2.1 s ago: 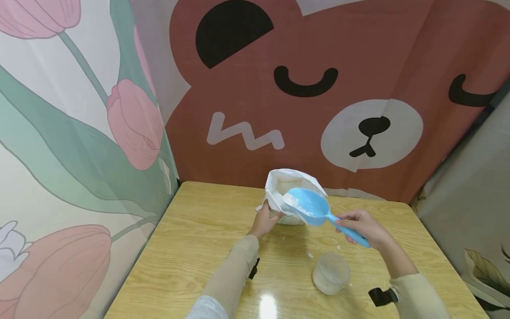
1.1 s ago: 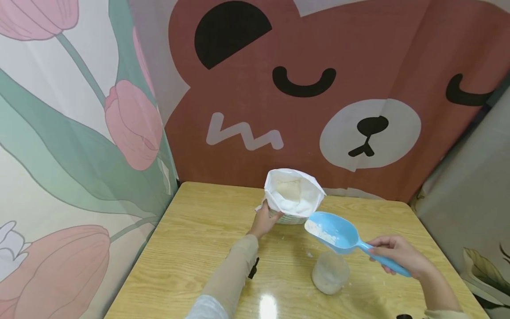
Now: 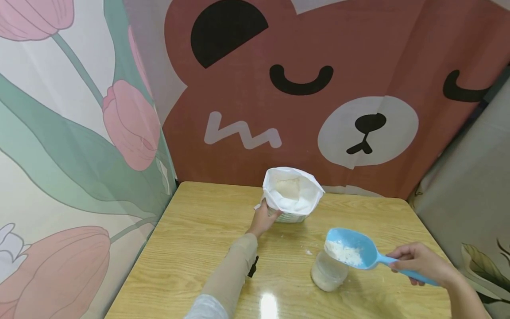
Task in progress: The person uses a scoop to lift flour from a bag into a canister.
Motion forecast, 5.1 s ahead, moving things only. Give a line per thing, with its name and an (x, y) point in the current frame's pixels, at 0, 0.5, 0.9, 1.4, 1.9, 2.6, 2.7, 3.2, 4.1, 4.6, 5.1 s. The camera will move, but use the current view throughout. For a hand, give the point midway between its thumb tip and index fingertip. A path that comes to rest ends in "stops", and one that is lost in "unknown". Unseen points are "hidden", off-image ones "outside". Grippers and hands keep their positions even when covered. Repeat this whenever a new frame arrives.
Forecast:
right hand: (390, 264) (388, 265) (388, 265) (384, 268) (383, 269) (384, 272) (384, 272) (383, 271) (384, 272) (383, 267) (382, 257)

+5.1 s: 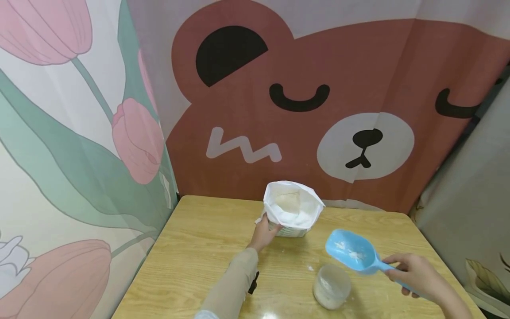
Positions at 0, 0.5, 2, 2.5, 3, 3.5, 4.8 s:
blue plastic scoop: (364, 256) (356, 247) (324, 222) (312, 208) (308, 206) (302, 205) (297, 195)
right hand: (383, 269) (373, 260) (339, 234) (328, 220) (321, 218) (315, 218) (309, 210)

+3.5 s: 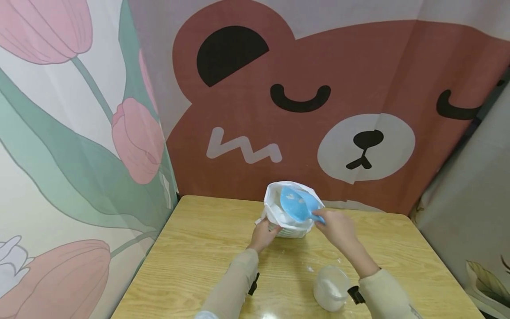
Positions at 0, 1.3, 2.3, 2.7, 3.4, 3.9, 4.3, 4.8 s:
blue plastic scoop: (303, 206) (297, 196) (294, 199) (292, 200) (296, 201) (299, 202) stops
right hand: (315, 219) (310, 211) (304, 211) (304, 213) (305, 209) (307, 206) stops

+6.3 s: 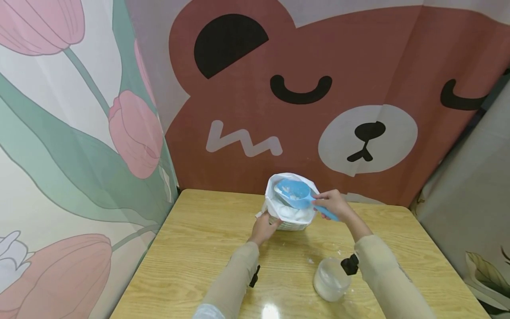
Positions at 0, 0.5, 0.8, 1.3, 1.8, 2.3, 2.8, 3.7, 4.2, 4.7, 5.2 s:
blue plastic scoop: (303, 197) (304, 198) (306, 199) (308, 201) (311, 202) (319, 206) (326, 214) (349, 240) (357, 254) (364, 261) (364, 262)
right hand: (315, 200) (317, 201) (320, 204) (322, 207) (326, 209) (335, 214) (345, 222) (371, 250) (380, 264) (384, 267) (382, 269)

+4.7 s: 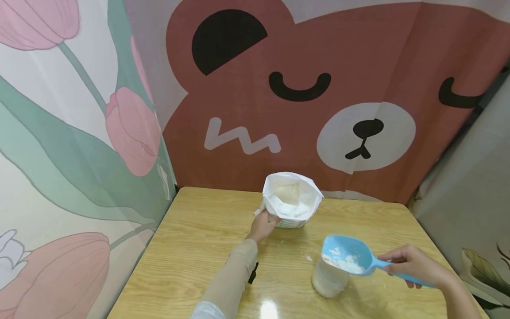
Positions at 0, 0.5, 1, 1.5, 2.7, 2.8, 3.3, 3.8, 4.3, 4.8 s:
blue plastic scoop: (362, 258) (362, 259) (359, 259) (357, 260) (361, 256) (360, 254) (354, 241) (346, 230) (337, 222) (325, 215)
right hand: (382, 264) (380, 266) (378, 270) (376, 270) (378, 265) (378, 264) (373, 251) (364, 241) (353, 234) (340, 226)

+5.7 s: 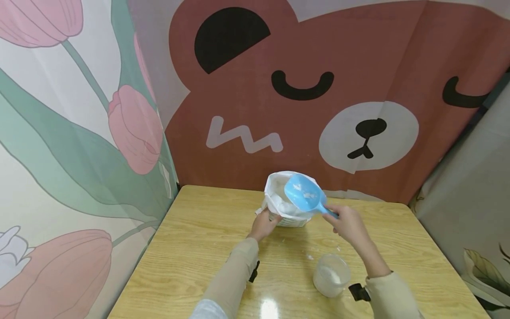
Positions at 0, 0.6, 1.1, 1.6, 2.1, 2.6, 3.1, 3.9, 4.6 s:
blue plastic scoop: (312, 198) (306, 196) (300, 197) (297, 191) (297, 186) (295, 187) (291, 191) (293, 192) (298, 192)
right hand: (325, 211) (319, 209) (313, 208) (312, 205) (307, 201) (305, 199) (303, 200) (303, 200) (307, 196)

